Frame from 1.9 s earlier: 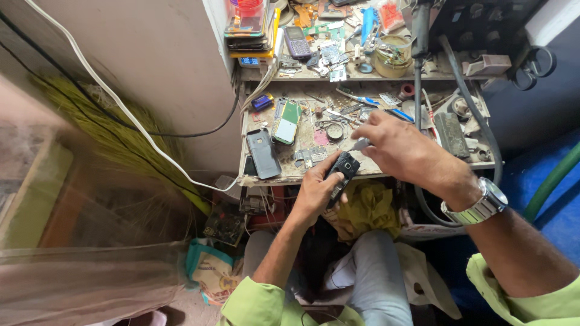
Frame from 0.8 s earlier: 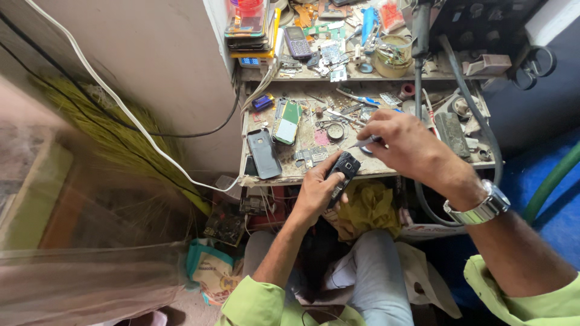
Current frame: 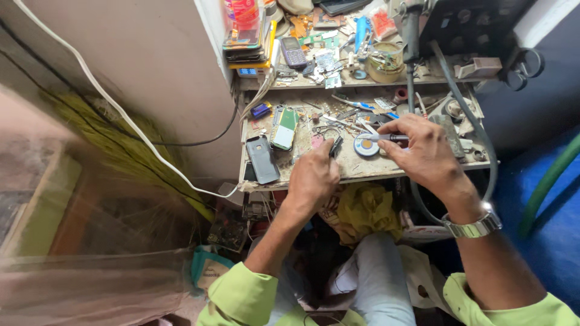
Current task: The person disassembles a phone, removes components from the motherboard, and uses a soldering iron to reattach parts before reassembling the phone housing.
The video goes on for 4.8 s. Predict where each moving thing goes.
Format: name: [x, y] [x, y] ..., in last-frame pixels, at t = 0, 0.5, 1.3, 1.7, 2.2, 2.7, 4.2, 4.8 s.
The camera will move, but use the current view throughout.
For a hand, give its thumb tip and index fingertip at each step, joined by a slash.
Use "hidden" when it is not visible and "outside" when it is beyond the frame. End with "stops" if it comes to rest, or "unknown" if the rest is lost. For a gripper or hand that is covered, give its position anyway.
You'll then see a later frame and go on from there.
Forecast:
black mobile phone: [333, 151] [340, 149] [342, 155] [338, 154] [340, 153] [341, 161] [337, 155] [338, 155]
grey precision screwdriver: [381, 138] [378, 140] [386, 160] [384, 159] [388, 160] [388, 163] [378, 160] [385, 159]
left hand: [330, 160]/[329, 137] [328, 157]/[332, 141] [334, 167]/[341, 147] [333, 170]/[338, 147] [333, 167]/[340, 147] [336, 170]/[345, 152] [332, 171]/[335, 148] [333, 166]/[336, 146]
right hand: [379, 144]/[381, 132] [371, 147]/[375, 137] [386, 157]/[389, 151] [382, 158]/[387, 150] [384, 158]/[388, 151] [385, 164]/[389, 157] [377, 158]/[381, 154] [381, 159]/[385, 152]

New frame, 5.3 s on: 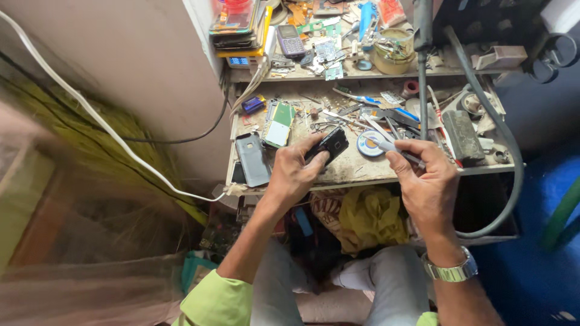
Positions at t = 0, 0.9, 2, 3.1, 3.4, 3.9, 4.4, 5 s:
black mobile phone: [326, 149] [337, 146] [333, 164] [332, 164] [333, 164] [336, 154] [334, 149] [335, 148]
grey precision screwdriver: [394, 151] [394, 147] [369, 142] [370, 140] [371, 140] [379, 132] [383, 133] [383, 136]
left hand: [325, 154]/[324, 135] [325, 156]/[333, 137] [334, 168]/[327, 144] [335, 167]/[328, 144] [334, 168]/[328, 144] [330, 162]/[335, 136] [321, 162]/[335, 136] [318, 164]/[335, 138]
right hand: [390, 153]/[399, 144] [386, 151]/[393, 140] [369, 145]/[371, 134] [371, 145]/[373, 133] [371, 144]/[372, 132] [376, 137]/[381, 126] [377, 138]/[381, 127] [382, 139]/[387, 129]

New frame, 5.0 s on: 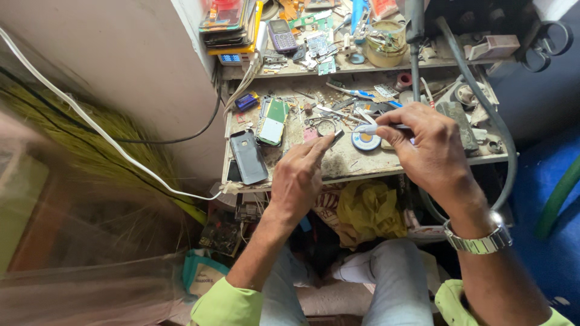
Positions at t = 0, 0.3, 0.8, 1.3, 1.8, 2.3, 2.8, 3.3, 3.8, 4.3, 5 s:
black mobile phone: [330, 142] [330, 141] [332, 143] [331, 140] [326, 134] [342, 132] [322, 152] [322, 165] stops
grey precision screwdriver: [377, 129] [375, 129] [373, 134] [375, 131] [367, 145] [377, 138] [400, 133] [377, 142] [368, 147] [360, 150] [355, 148]
left hand: [313, 159]/[329, 132] [314, 155]/[327, 133] [312, 153]/[330, 135] [309, 154]/[326, 131] [317, 150]/[332, 133] [336, 149]/[339, 140] [327, 158]/[314, 125] [325, 169]/[323, 143] [326, 171]/[320, 145] stops
right hand: [376, 132]/[381, 121] [375, 132]/[380, 121] [372, 136]/[374, 128] [377, 134]/[380, 124] [364, 144]/[366, 135] [376, 140]/[380, 130] [392, 139]/[398, 126] [372, 148]/[376, 137] [366, 151]/[369, 142] [355, 153]/[367, 149] [351, 154]/[356, 140]

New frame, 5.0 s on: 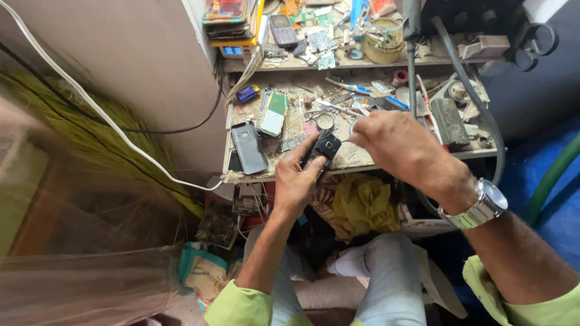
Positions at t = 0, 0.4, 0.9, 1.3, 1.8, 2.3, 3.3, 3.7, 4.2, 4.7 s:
grey precision screwdriver: [355, 138] [356, 137] [361, 135] [361, 134] [362, 135] [359, 135] [366, 134] [366, 134] [372, 132] [372, 133]
right hand: [352, 143]/[356, 129] [352, 143]/[354, 130] [354, 144]/[355, 126] [355, 139]/[356, 125] [355, 145]/[357, 125] [355, 144]/[356, 126] [361, 139]/[358, 131] [356, 141]/[358, 130] [366, 138]/[364, 127] [364, 140]/[362, 128]

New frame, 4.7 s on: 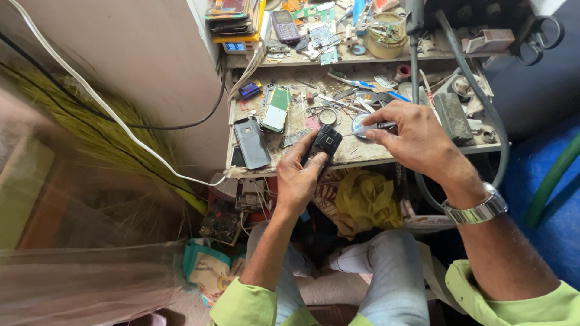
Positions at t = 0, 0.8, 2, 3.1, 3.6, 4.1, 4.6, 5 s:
black mobile phone: [321, 149] [321, 149] [321, 131] [319, 129] [330, 134] [323, 123] [322, 129] [322, 129]
grey precision screwdriver: [373, 128] [375, 127] [387, 116] [384, 112] [381, 109] [389, 104] [382, 108] [383, 110]
left hand: [324, 156]/[316, 130] [324, 155]/[317, 130] [324, 137]/[323, 112] [321, 137]/[321, 111] [322, 141]/[335, 132] [316, 128]/[320, 112] [323, 133]/[321, 109] [322, 134]/[320, 108]
right hand: [365, 134]/[363, 123] [368, 133]/[367, 122] [381, 123]/[375, 113] [380, 117]/[374, 108] [374, 116]/[374, 105] [385, 108]/[387, 97] [379, 115]/[380, 101] [380, 117]/[380, 106]

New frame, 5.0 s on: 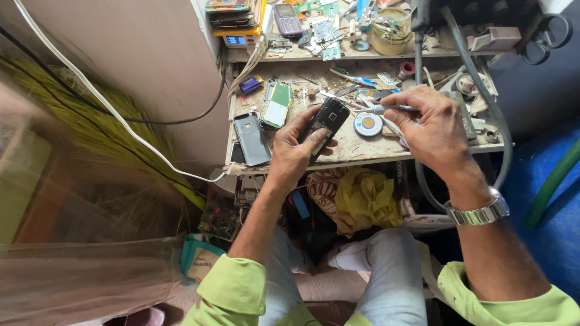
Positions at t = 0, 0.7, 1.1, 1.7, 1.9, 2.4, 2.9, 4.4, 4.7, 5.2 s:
black mobile phone: [324, 127] [324, 127] [325, 130] [326, 129] [324, 127] [336, 111] [346, 110] [307, 129] stops
grey precision screwdriver: [387, 109] [386, 110] [384, 112] [382, 112] [381, 111] [366, 127] [376, 124] [378, 112] [373, 117] [364, 116]
left hand: [324, 132]/[323, 105] [325, 132]/[323, 106] [326, 134]/[326, 109] [328, 138]/[328, 111] [324, 134]/[322, 109] [328, 131]/[334, 120] [333, 130]/[338, 125] [318, 127]/[313, 111] [313, 128]/[309, 110] [313, 128]/[309, 111]
right hand: [384, 115]/[384, 104] [383, 116]/[382, 105] [384, 118]/[377, 110] [383, 115]/[375, 107] [384, 116]/[378, 107] [368, 126]/[369, 121] [376, 121]/[378, 118] [369, 118]/[373, 105] [368, 123]/[373, 111] [361, 123]/[365, 109]

